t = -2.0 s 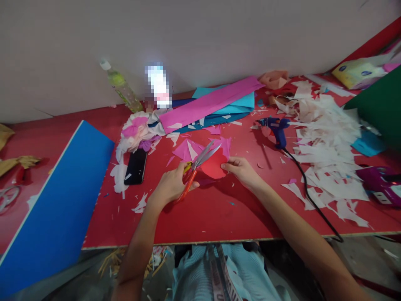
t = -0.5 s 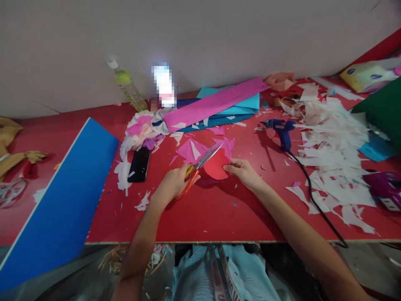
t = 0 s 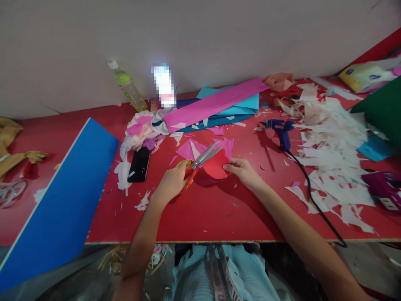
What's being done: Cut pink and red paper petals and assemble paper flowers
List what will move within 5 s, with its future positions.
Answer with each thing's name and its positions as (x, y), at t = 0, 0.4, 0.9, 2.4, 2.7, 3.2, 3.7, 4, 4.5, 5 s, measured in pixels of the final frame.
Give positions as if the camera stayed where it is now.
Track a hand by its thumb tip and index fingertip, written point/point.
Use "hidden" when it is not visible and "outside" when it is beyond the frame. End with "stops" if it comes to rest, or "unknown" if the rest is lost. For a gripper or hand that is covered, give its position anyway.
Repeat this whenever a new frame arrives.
red and pink paper petal stack: (217, 166) (217, 167) (216, 168) (216, 167) (216, 167) (213, 174) (213, 174) (214, 175) stops
left hand: (192, 175)/(191, 164) (189, 175)/(189, 163) (194, 173)/(192, 164) (191, 176)/(188, 173) (185, 171)/(188, 160) (192, 174)/(192, 167) (193, 174)/(191, 170) (189, 174)/(188, 173) (183, 171)/(186, 163) (187, 176)/(191, 169)
right hand: (222, 166)/(225, 170) (223, 167)/(222, 170) (222, 169)/(220, 171) (221, 169)/(222, 172) (222, 169)/(222, 172) (220, 173)/(220, 177) (220, 174)/(221, 178) (220, 175)/(221, 179) (221, 176)/(224, 180) (221, 178)/(223, 182)

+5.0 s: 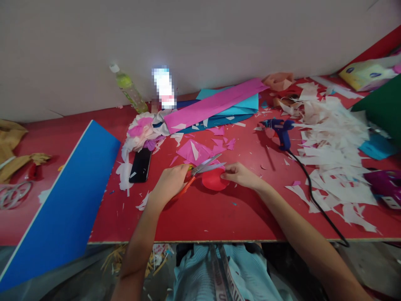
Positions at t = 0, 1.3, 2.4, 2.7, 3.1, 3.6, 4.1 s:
scissors with yellow and orange handles: (194, 171) (191, 166) (184, 165) stops
red and pink paper petal stack: (215, 178) (215, 176) (213, 182) (208, 172) (208, 172) (209, 172) (208, 169)
left hand: (188, 176)/(191, 170) (187, 171)/(185, 162) (211, 181)/(209, 188) (205, 173)/(201, 180) (206, 173)/(197, 182) (203, 172)/(203, 174) (199, 169)/(200, 174)
right hand: (221, 178)/(223, 182) (222, 175)/(226, 180) (217, 180)/(221, 183) (215, 174)/(213, 175) (215, 173)/(218, 177) (218, 172)/(222, 177) (217, 169)/(212, 166)

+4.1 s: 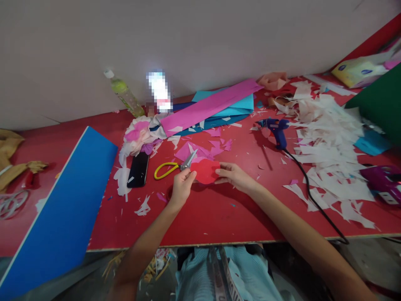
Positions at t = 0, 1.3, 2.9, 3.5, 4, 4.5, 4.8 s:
scissors with yellow and orange handles: (182, 167) (182, 167) (171, 155) (179, 163) (185, 169) (188, 175) (189, 176)
red and pink paper petal stack: (206, 171) (208, 170) (219, 161) (222, 158) (221, 163) (219, 171) (219, 171)
left hand: (197, 172)/(198, 176) (198, 173)/(199, 172) (174, 167)/(172, 161) unknown
right hand: (215, 171)/(209, 169) (215, 171)/(214, 174) (226, 162)/(226, 166) (229, 160)/(230, 164) (228, 163)/(228, 168) (226, 168)/(230, 175) (226, 168)/(230, 176)

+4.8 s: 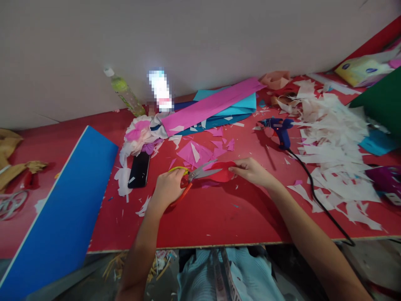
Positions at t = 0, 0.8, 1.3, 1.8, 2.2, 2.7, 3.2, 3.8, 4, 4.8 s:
left hand: (186, 181)/(187, 172) (187, 182)/(188, 173) (187, 183)/(188, 173) (189, 184)/(189, 177) (188, 183)/(188, 180) (189, 183)/(187, 184) (188, 181)/(189, 179) (188, 179)/(188, 173) stops
right hand: (229, 169)/(232, 176) (229, 169)/(232, 177) (229, 169)/(234, 176) (230, 169)/(235, 176) (230, 170)/(240, 176) (231, 170)/(242, 176) (231, 168)/(235, 176) (227, 167)/(231, 175) stops

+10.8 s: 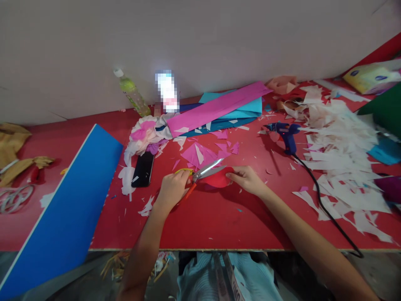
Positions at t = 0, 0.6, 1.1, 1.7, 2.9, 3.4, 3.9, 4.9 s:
right hand: (226, 174)/(226, 181) (226, 175)/(227, 182) (227, 174)/(227, 182) (227, 174)/(227, 182) (229, 174)/(230, 181) (228, 176)/(231, 184) (228, 176)/(230, 185) (228, 175)/(235, 183)

